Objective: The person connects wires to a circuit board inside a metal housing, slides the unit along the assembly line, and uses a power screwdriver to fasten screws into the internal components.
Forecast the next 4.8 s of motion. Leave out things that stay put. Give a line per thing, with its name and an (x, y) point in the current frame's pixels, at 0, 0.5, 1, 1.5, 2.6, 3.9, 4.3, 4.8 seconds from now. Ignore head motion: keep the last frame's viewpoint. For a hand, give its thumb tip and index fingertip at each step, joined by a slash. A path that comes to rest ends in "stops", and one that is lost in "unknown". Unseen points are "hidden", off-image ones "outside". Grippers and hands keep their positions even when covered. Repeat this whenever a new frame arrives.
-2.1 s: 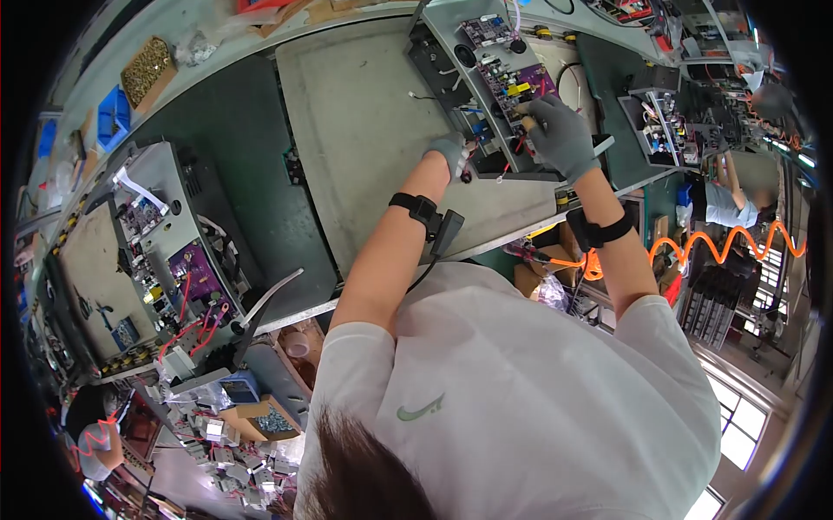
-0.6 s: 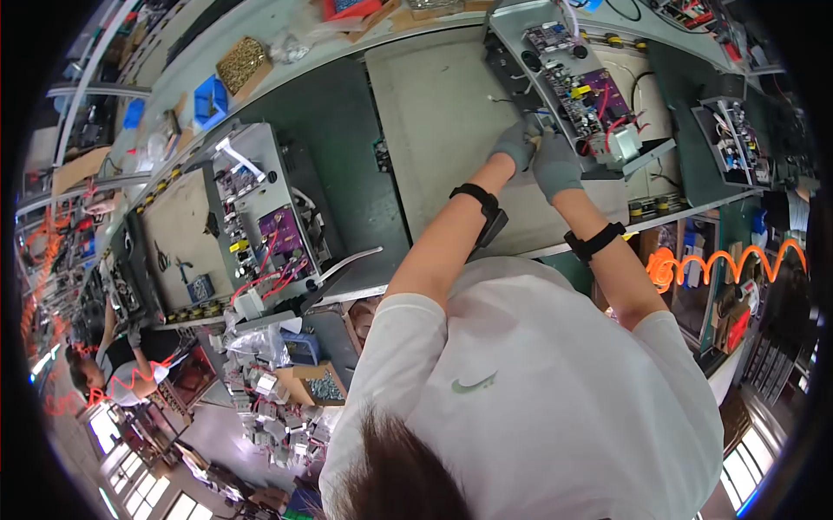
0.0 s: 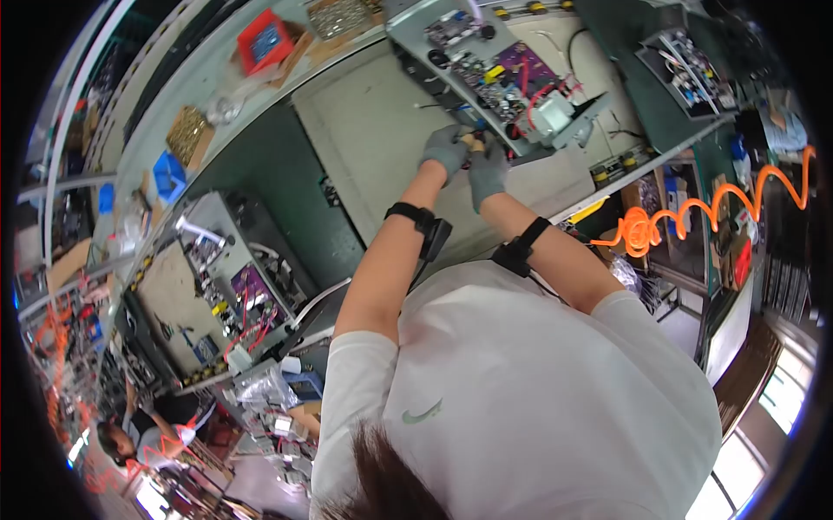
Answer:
black wire with white connector: (469, 140) (464, 143) (464, 146) (461, 138) (447, 147) (428, 141) (445, 142) (464, 114)
left hand: (470, 138)/(468, 132) (466, 131)/(462, 132) (465, 128)/(470, 132) (454, 133)/(443, 135) (433, 145)/(435, 136) (419, 126)/(413, 119) (425, 120)/(426, 118) (460, 117)/(462, 108)
right hand: (477, 141)/(487, 134) (479, 141)/(483, 136) (486, 135)/(473, 139) (476, 132)/(464, 138) (440, 174)/(441, 182) (464, 142)/(463, 147) (540, 123)/(533, 122) (453, 32)/(455, 27)

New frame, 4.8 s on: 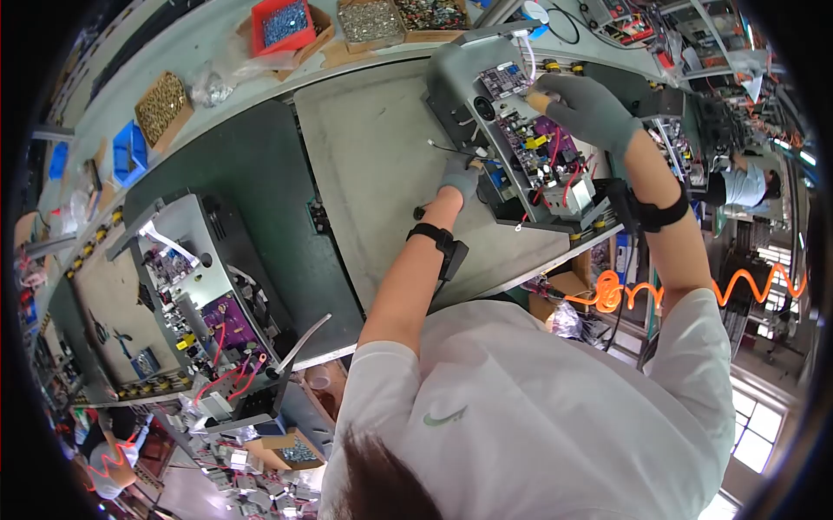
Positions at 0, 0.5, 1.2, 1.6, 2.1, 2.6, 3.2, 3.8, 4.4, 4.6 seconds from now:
black wire with white connector: (478, 162) (480, 132) (484, 116) (483, 111) (490, 106) (493, 104) (494, 105) hidden hidden hidden
second black wire with white connector: (445, 148) (445, 148) (445, 148) (445, 148) (434, 137) (412, 120) (472, 122) (483, 111) (486, 98) hidden
left hand: (474, 165)/(476, 156) (482, 125)/(483, 119) (480, 128)/(480, 114) (483, 127)/(476, 111) (462, 153)/(465, 142) (395, 106)/(406, 111) (471, 128)/(469, 117) (481, 127)/(484, 113) (469, 124)/(473, 118) (445, 126)/(445, 118)
right hand: (541, 102)/(535, 92) (505, 109)/(511, 107) (503, 118)/(506, 108) (490, 118)/(489, 101) (504, 104)/(496, 96) (500, 105)/(494, 95) (499, 106)/(494, 95) (502, 104)/(492, 100) (494, 96)/(498, 88) (532, 53)/(526, 54)

